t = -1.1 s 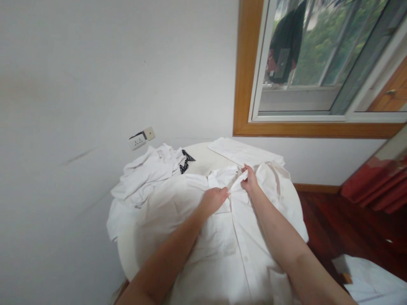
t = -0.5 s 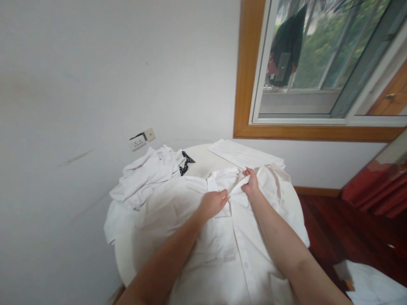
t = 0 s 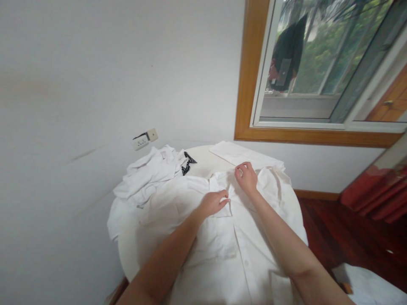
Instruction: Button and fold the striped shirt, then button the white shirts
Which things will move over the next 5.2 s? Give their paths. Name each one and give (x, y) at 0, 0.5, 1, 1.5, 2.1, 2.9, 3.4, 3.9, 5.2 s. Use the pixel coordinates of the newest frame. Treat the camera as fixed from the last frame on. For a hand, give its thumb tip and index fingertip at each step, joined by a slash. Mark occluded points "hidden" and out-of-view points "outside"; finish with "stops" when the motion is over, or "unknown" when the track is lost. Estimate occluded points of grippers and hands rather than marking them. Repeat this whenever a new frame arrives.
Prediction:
left hand: (228, 200)/(227, 198) (228, 200)/(227, 198) (228, 197)/(226, 196) (220, 172)/(219, 169) (221, 187)/(221, 176) (224, 193)/(230, 184) (225, 188)/(230, 187) (227, 189)/(228, 189) (228, 190)/(227, 191)
right hand: (238, 169)/(237, 170) (229, 196)/(230, 200) (236, 191)/(239, 197) (237, 169)/(237, 172) (227, 186)/(222, 178) (232, 185)/(230, 187) (235, 183)/(233, 186) (234, 183)/(233, 187) (230, 189)/(231, 195)

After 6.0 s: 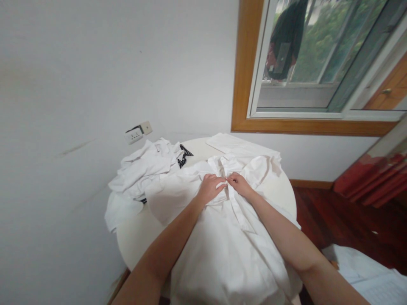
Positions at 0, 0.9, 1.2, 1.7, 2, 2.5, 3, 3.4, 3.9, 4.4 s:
left hand: (226, 185)/(226, 183) (223, 181)/(225, 180) (221, 180)/(218, 181) (228, 186)/(233, 185) (227, 191)/(231, 189) (229, 194)/(230, 192) (230, 193)/(228, 193) (229, 195)/(230, 194) (230, 195)/(229, 193) (229, 196)/(228, 198)
right hand: (226, 178)/(229, 186) (226, 179)/(230, 185) (239, 170)/(238, 174) (243, 165)/(244, 172) (244, 165)/(242, 171) (245, 164)/(244, 171) (242, 166)/(244, 174) stops

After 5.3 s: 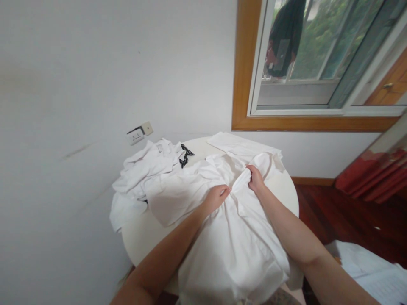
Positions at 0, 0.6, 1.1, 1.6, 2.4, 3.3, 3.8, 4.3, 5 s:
white button-up shirt: (229, 217) (229, 218) (229, 220) (230, 220) (230, 220) (231, 225) stops
left hand: (230, 189)/(230, 196) (234, 197)/(231, 196) (234, 200)/(232, 196) (233, 197)/(228, 200) (234, 200)/(230, 202) (239, 211)/(240, 211) (236, 210)/(236, 207) (234, 211)/(235, 211) (232, 211)/(231, 213)

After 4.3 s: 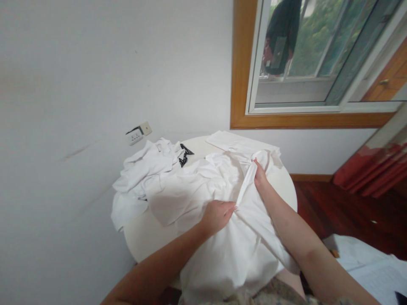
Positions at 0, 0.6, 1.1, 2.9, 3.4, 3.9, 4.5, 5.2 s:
white button-up shirt: (230, 220) (231, 220) (225, 215) (68, 51) hidden hidden (137, 170) (137, 170)
white short-sleeved shirt: (242, 142) (242, 142) (242, 142) (242, 142) (242, 142) (244, 147) (243, 147) (237, 178)
left hand: (234, 208)/(235, 208) (232, 208)/(231, 210) (216, 188)/(211, 188) (36, 27)/outside unknown
right hand: (253, 159)/(248, 161) (254, 159)/(248, 161) (243, 163)/(244, 160) (246, 177)/(241, 171) (243, 182)/(236, 179) (245, 166)/(243, 159) (245, 152)/(242, 150) (248, 171)/(247, 163)

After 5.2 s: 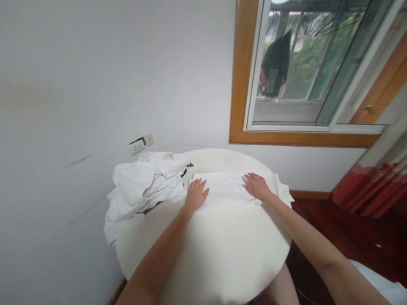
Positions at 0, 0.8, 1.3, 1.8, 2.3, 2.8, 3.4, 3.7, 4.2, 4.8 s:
white short-sleeved shirt: (234, 190) (235, 194) (236, 222) (240, 242) (236, 234) (236, 237) (232, 232) (234, 234) (231, 239) (229, 231)
left hand: (208, 189)/(206, 181) (208, 186)/(213, 192) (218, 207)/(222, 195) (215, 190)/(215, 195) (217, 176)/(220, 167) (219, 194)/(213, 196) (209, 185)/(213, 178) (221, 198)/(218, 193) (187, 206)/(193, 204) (217, 183)/(221, 174)
right hand: (245, 185)/(245, 177) (262, 222)/(262, 221) (256, 204)/(248, 193) (261, 184)/(262, 187) (230, 178)/(227, 174) (239, 193)/(240, 193) (253, 170)/(249, 162) (233, 190)/(233, 183) (246, 199)/(246, 201) (225, 181)/(223, 178)

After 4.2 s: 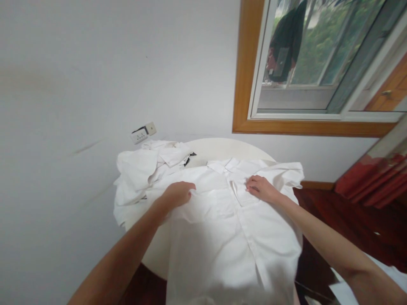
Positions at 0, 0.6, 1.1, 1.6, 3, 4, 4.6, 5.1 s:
white short-sleeved shirt: (232, 225) (231, 217) (229, 217) (230, 215) (231, 213) (231, 214) (229, 212) (227, 209)
left hand: (189, 193)/(196, 191) (219, 172)/(223, 163) (222, 169)/(225, 167) (223, 170)/(225, 168) (224, 174)/(229, 172) (230, 181)/(230, 181) (225, 171)/(225, 170) (221, 165)/(226, 161)
right hand: (247, 187)/(247, 189) (227, 170)/(225, 167) (229, 168)/(226, 167) (229, 167)/(227, 168) (234, 162)/(234, 163) (233, 163)/(234, 164) (231, 173)/(231, 163) (229, 177)/(227, 172)

